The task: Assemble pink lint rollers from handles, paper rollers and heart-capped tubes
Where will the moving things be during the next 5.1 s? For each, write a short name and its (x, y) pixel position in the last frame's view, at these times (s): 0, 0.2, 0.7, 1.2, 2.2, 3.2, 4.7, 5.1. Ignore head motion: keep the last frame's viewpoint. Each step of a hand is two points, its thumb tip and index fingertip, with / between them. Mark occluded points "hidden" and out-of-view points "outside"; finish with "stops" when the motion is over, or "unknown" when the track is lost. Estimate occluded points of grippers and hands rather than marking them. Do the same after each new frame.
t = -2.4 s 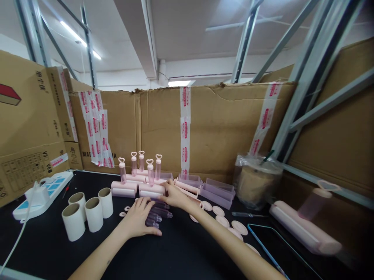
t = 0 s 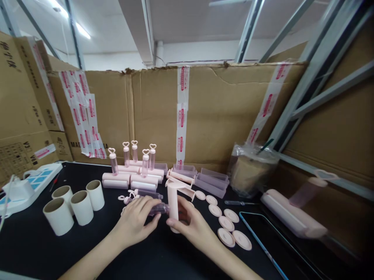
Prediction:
pink roller frame: (173, 207) (169, 208) (170, 209) (170, 215) (172, 247) stops
heart-capped purple tube: (153, 209) (150, 206) (150, 209) (151, 221) (150, 237) (147, 237) stops
white paper roll: (95, 194) (95, 194) (95, 194) (95, 194) (95, 194) hidden (161, 199) (171, 242)
round pink end cap: (200, 195) (200, 195) (200, 195) (200, 195) (201, 195) (200, 196) (178, 195) (166, 207)
left hand: (157, 213)/(160, 201) (155, 210)/(158, 199) (155, 214)/(159, 204) (159, 223)/(160, 210) (161, 248)/(164, 232) (101, 192)/(110, 180) (149, 195)/(151, 193) (161, 211)/(166, 202)
right hand: (169, 217)/(168, 196) (171, 210)/(167, 194) (171, 214)/(165, 199) (170, 220)/(163, 203) (203, 192)/(199, 193) (201, 195)/(203, 200) (177, 204)/(179, 196) (171, 211)/(169, 205)

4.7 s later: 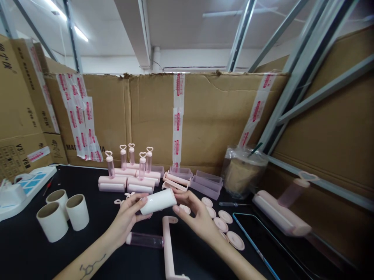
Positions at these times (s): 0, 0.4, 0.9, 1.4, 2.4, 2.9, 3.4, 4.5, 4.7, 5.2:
pink roller frame: (168, 249) (168, 249) (168, 249) (168, 249) (168, 249) (168, 249) (169, 249) (160, 217) stops
heart-capped purple tube: (144, 240) (144, 240) (144, 240) (144, 240) (144, 240) (144, 240) (151, 243) (143, 254) (143, 254) (150, 254)
white paper roll: (158, 201) (168, 243) (158, 208) (149, 196) (153, 197) (167, 198) (177, 190) (170, 198) stops
round pink end cap: (175, 197) (163, 210) (143, 195) (133, 193) (135, 196) (150, 195) (164, 181) (152, 193) (150, 195) (150, 196)
round pink end cap: (185, 209) (184, 209) (183, 210) (177, 195) (172, 197) (186, 201) (192, 200) hidden hidden hidden
left hand: (146, 198)/(148, 195) (158, 213)/(163, 204) (145, 197)/(143, 197) (140, 193)/(135, 192) (142, 195)/(137, 196) (150, 200)/(149, 195) (158, 255)/(171, 231) (164, 222)/(161, 205) (164, 224)/(161, 207) (167, 225)/(162, 204)
right hand: (173, 206)/(176, 198) (168, 213)/(166, 207) (190, 214)/(177, 207) (179, 198)/(180, 195) (166, 215)/(169, 196) (179, 196)/(177, 191) (188, 190)/(183, 192) unknown

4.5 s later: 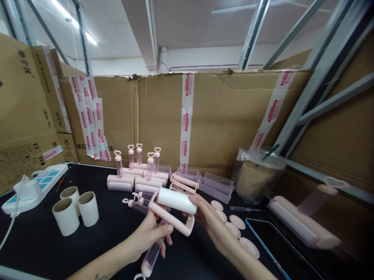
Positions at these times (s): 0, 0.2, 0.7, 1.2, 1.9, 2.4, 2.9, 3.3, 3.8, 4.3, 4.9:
pink roller frame: (169, 219) (170, 219) (172, 219) (174, 219) (169, 225) (169, 225) (169, 227) (170, 229) (170, 230) (171, 232) (169, 227)
heart-capped purple tube: (152, 255) (152, 255) (160, 255) (172, 254) (165, 254) (169, 253) (169, 256) (170, 261) (170, 263) (172, 269) (169, 262)
white paper roll: (179, 200) (177, 201) (177, 202) (175, 203) (167, 211) (167, 210) (168, 213) (168, 214) (168, 214) (169, 215) (166, 212)
left hand: (174, 224)/(169, 207) (174, 226)/(169, 209) (177, 227)/(171, 205) (158, 199)/(164, 201) (160, 202)/(160, 202) (161, 203)/(161, 204) (162, 205)/(161, 207) (162, 206)/(159, 208) (162, 206)/(159, 209) (163, 206)/(158, 211) (162, 206)/(157, 207)

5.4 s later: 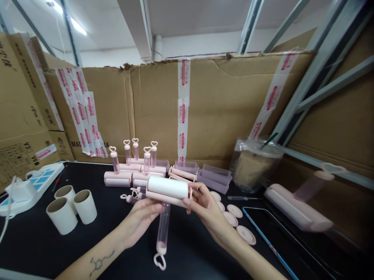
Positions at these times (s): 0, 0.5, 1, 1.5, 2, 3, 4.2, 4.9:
pink roller frame: (168, 199) (158, 202) (165, 211) (164, 207) (167, 204) (173, 219) (182, 239) (177, 185)
heart-capped purple tube: (163, 231) (148, 238) (148, 245) (152, 246) (145, 224) (154, 222) (153, 242) (179, 161)
white paper roll: (168, 187) (160, 191) (167, 200) (166, 196) (173, 196) (183, 215) (195, 235) (176, 199)
translucent purple roller cover: (213, 182) (213, 182) (213, 182) (213, 182) (212, 182) (209, 219) (199, 236) (176, 201)
left hand: (161, 204)/(161, 196) (162, 203)/(157, 207) (166, 211)/(162, 212) (168, 213)/(164, 207) (164, 210)/(163, 202) (167, 225)/(164, 216) (163, 255)/(171, 221) (157, 200)/(153, 184)
right hand: (185, 197)/(188, 187) (187, 190)/(181, 193) (185, 194)/(181, 193) (179, 198)/(179, 197) (212, 181)/(211, 178) (194, 190)/(188, 180) (180, 209)/(175, 193) (191, 197)/(190, 184)

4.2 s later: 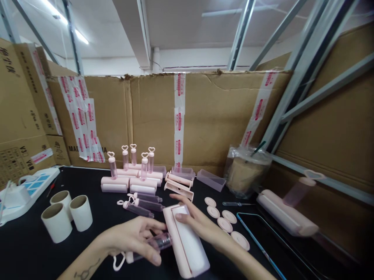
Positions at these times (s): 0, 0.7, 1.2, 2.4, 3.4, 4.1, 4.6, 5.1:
pink roller frame: (177, 243) (176, 194) (141, 180) (103, 192) stops
heart-capped purple tube: (149, 247) (175, 167) (161, 158) (101, 177) stops
white paper roll: (190, 240) (172, 204) (139, 186) (103, 199) stops
translucent purple roller cover: (193, 240) (172, 206) (139, 188) (103, 200) stops
pink roller frame: (178, 191) (178, 191) (178, 191) (176, 190) (175, 211) (173, 215) (174, 217) (171, 222)
heart-capped purple tube: (138, 210) (138, 210) (138, 210) (139, 219) (151, 213) (154, 219) (152, 221) (151, 219)
left hand: (159, 260)/(167, 227) (153, 206)/(150, 189) (134, 206)/(132, 215) (142, 224)/(145, 212) (154, 219)/(155, 206) (157, 224)/(162, 211) (158, 226)/(163, 212) (158, 223)/(158, 216)
right hand: (176, 214)/(171, 199) (186, 202)/(185, 189) (148, 195)/(148, 177) (179, 185)/(178, 186) (173, 211)/(168, 204) (168, 225)/(167, 215) (167, 224)/(166, 220) (176, 215)/(170, 211)

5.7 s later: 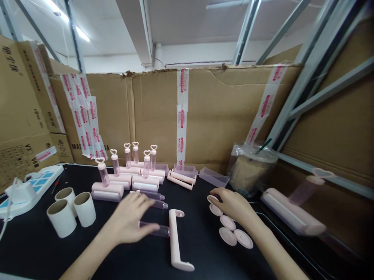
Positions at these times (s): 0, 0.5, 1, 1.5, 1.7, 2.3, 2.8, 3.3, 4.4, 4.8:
white paper roll: (85, 209) (88, 213) (90, 217) (104, 200) (138, 195) (154, 207) (161, 210) (166, 236) (162, 201) (161, 201)
round pink end cap: (212, 199) (211, 200) (210, 196) (191, 192) (185, 197) (172, 203) (175, 196) (161, 205) hidden hidden
round pink end cap: (216, 210) (216, 210) (216, 210) (216, 210) (216, 210) (216, 210) (216, 210) (216, 210) (181, 196) (179, 198)
left hand: (152, 223)/(153, 202) (93, 201)/(105, 192) (97, 198)/(108, 190) (111, 190)/(114, 186) (130, 184)/(129, 180) (147, 195)/(147, 191) (153, 198)/(155, 194) (159, 209)/(163, 202) (149, 201)/(147, 195) (150, 201)/(147, 194)
right hand: (211, 195)/(210, 194) (209, 198)/(209, 194) (210, 194)/(205, 188) (194, 187)/(192, 189) (190, 197)/(194, 204) (176, 211)/(174, 205) (176, 208)/(177, 200) (175, 208)/(169, 196) (184, 202)/(183, 194) (180, 210)/(176, 200)

